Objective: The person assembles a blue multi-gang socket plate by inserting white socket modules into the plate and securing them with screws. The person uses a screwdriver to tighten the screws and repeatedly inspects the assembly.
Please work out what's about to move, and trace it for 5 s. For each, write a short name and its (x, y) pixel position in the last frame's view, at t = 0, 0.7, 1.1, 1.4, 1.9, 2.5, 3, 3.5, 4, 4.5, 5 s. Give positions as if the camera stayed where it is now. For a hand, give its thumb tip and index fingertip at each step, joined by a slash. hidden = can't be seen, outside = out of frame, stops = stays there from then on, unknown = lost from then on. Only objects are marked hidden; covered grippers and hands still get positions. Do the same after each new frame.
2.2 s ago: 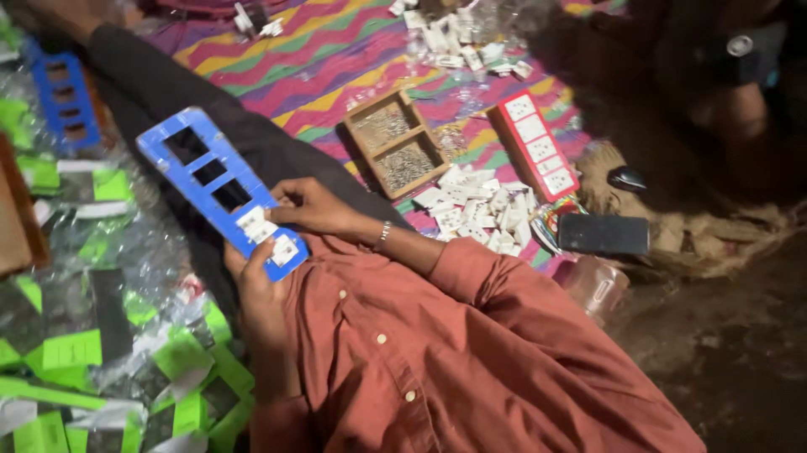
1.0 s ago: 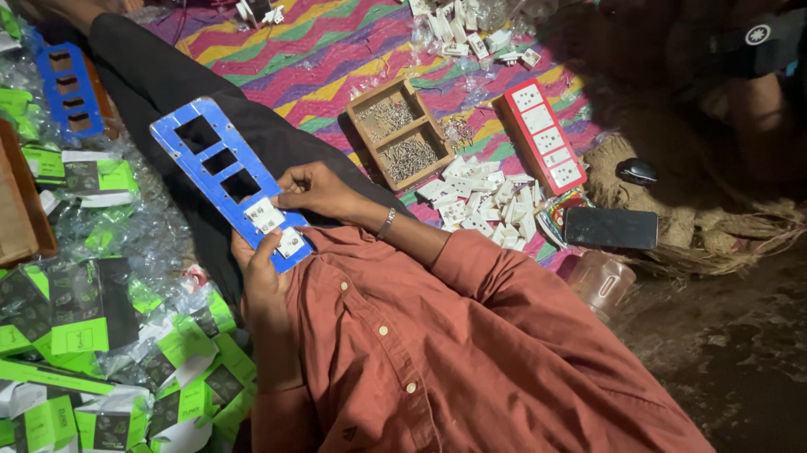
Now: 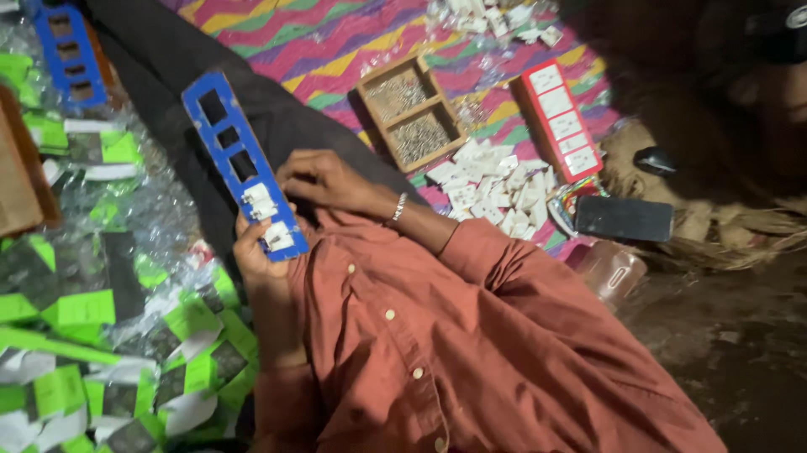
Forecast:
blue socket plate with white modules: (245, 167) (238, 168) (243, 172) (248, 172) (248, 171) (307, 158) (327, 168) (328, 169) (338, 173) (323, 173) (326, 171)
left hand: (262, 227)/(258, 190) (275, 209)/(251, 179) (275, 209)/(253, 177) (278, 210)/(255, 179) (280, 210)/(256, 179) (326, 205)/(312, 170) (342, 216)/(332, 184) (341, 217)/(336, 187) (349, 223)/(339, 188) (341, 216)/(334, 188) (344, 214)/(334, 187)
right hand: (284, 186)/(279, 180) (482, 103)/(481, 99) (437, 111)/(450, 104) (432, 110)/(445, 106) (437, 108)/(438, 109) (390, 141)/(391, 140) (362, 188)/(357, 185) (361, 196)/(356, 191) (369, 196)/(361, 197) (379, 166)/(369, 179) (366, 178)/(363, 191)

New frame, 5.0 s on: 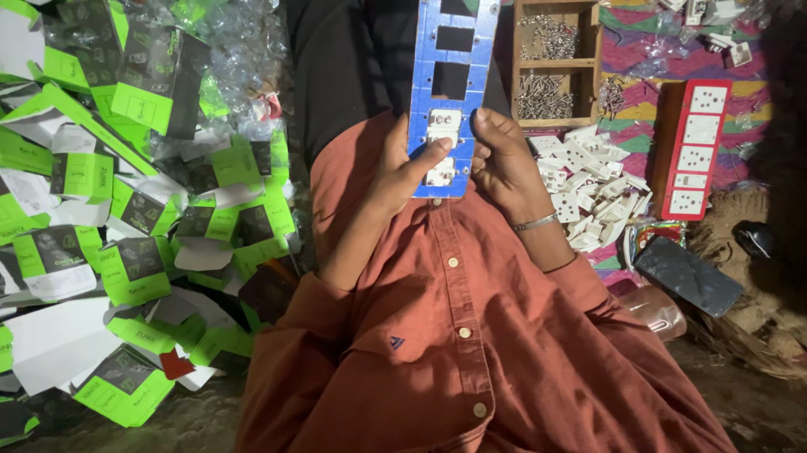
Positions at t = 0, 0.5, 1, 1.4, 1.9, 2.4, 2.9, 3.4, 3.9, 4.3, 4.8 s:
blue socket plate with white modules: (450, 84) (412, 81) (397, 72) (387, 70) (405, 71) (422, 69) (429, 69) stops
left hand: (447, 140)/(446, 106) (414, 137)/(414, 102) (408, 127)/(389, 84) (410, 130)/(390, 83) (421, 134)/(401, 83) (433, 135)/(417, 82) (437, 139)/(418, 76) (438, 139)/(422, 78) stops
right hand: (481, 113)/(471, 125) (493, 104)/(479, 112) (526, 125)/(530, 106) (531, 111)/(525, 108) (513, 93)/(509, 91) (465, 113)/(468, 101) (446, 115)/(445, 103) (448, 111)/(450, 97) (444, 114)/(457, 102) (451, 114)/(456, 103) (454, 112)/(456, 101)

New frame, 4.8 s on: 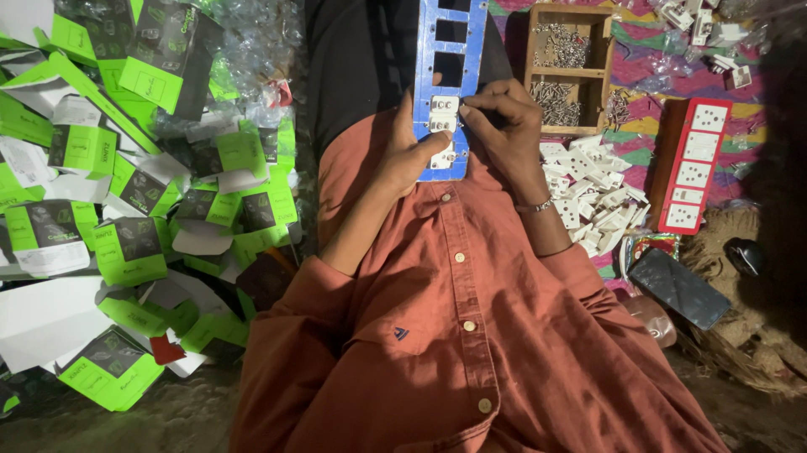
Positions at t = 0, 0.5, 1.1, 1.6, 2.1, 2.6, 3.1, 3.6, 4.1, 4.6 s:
blue socket plate with white modules: (448, 72) (447, 72) (447, 74) (441, 73) (442, 71) (443, 73) (475, 73) (466, 73) (434, 71) (433, 73)
left hand: (449, 139)/(438, 78) (447, 140)/(435, 79) (448, 141)/(436, 79) (445, 137)/(430, 78) (445, 136)/(432, 79) (446, 138)/(433, 83) (455, 145)/(448, 97) (451, 145)/(450, 95) (439, 138)/(432, 86) (439, 138)/(431, 87)
right hand: (465, 112)/(468, 101) (466, 111)/(469, 101) (464, 112)/(468, 103) (478, 130)/(471, 107) (479, 130)/(471, 112) (484, 103)/(492, 118) (477, 120)/(479, 117) (475, 118)/(475, 131) (568, 110)/(573, 119) (558, 45)/(562, 33)

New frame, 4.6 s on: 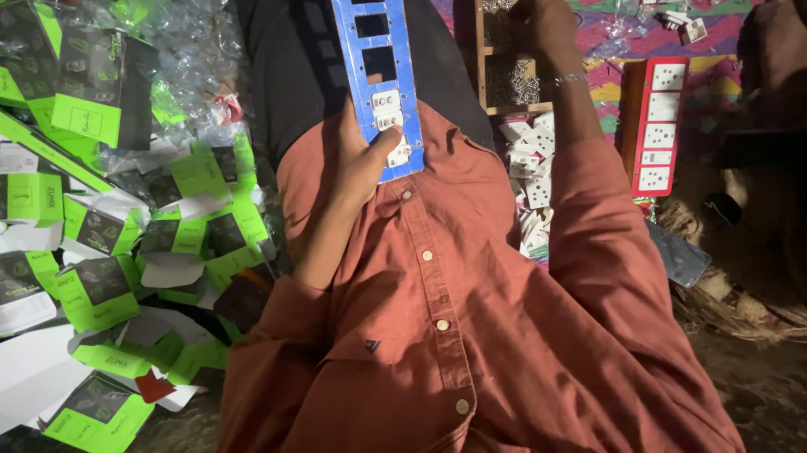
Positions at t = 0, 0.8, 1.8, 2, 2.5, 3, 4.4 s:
blue socket plate with white modules: (378, 67) (361, 66) (369, 67) (371, 66) (374, 68) (371, 69) (381, 65)
right hand: (507, 19)/(509, 6) outside (410, 89)/(405, 81) (399, 92)/(399, 85) (405, 100)/(404, 91) (403, 100)/(401, 88) (409, 101)/(411, 96)

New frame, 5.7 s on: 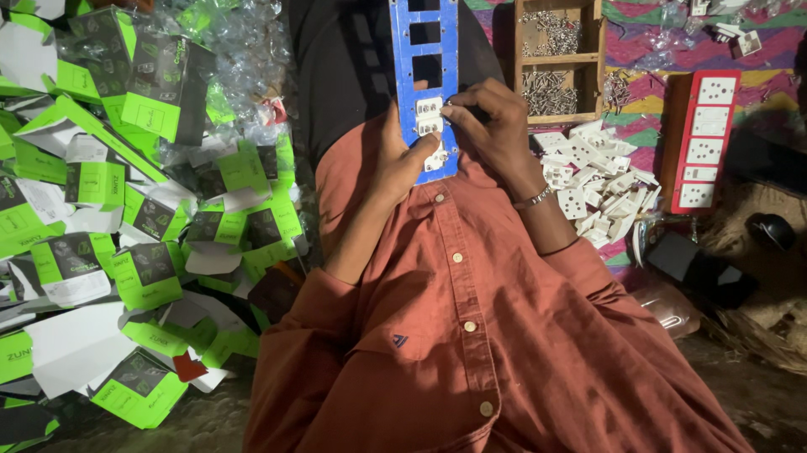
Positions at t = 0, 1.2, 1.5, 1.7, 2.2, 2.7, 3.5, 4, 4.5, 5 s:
blue socket plate with white modules: (427, 73) (430, 72) (424, 73) (412, 74) (406, 75) (406, 74) (410, 77) stops
left hand: (436, 139)/(422, 86) (438, 139)/(424, 86) (432, 141)/(421, 90) (424, 141)/(414, 91) (419, 134)/(405, 85) (419, 134)/(406, 86) (422, 135)/(410, 85) stops
right hand: (447, 110)/(454, 102) (464, 109)/(469, 101) (450, 113)/(456, 109) (447, 108)/(451, 104) (437, 110)/(444, 104) (442, 111)/(443, 101) (441, 109)/(445, 101) stops

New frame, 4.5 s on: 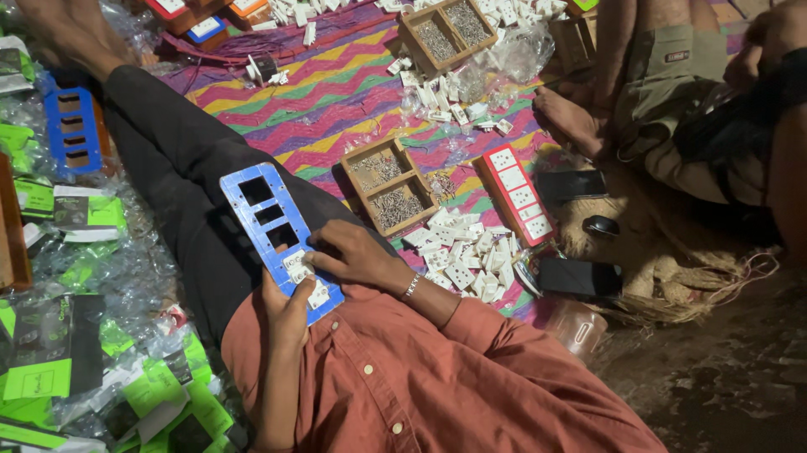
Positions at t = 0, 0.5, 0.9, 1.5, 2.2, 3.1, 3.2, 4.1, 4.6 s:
right hand: (310, 259)/(319, 248) (307, 256)/(317, 252) (307, 256)/(323, 254) (312, 260)/(317, 250) (314, 258)/(319, 251) (312, 255)/(323, 252) (316, 263)/(321, 256) (375, 166)/(379, 162) (364, 172)/(374, 169)

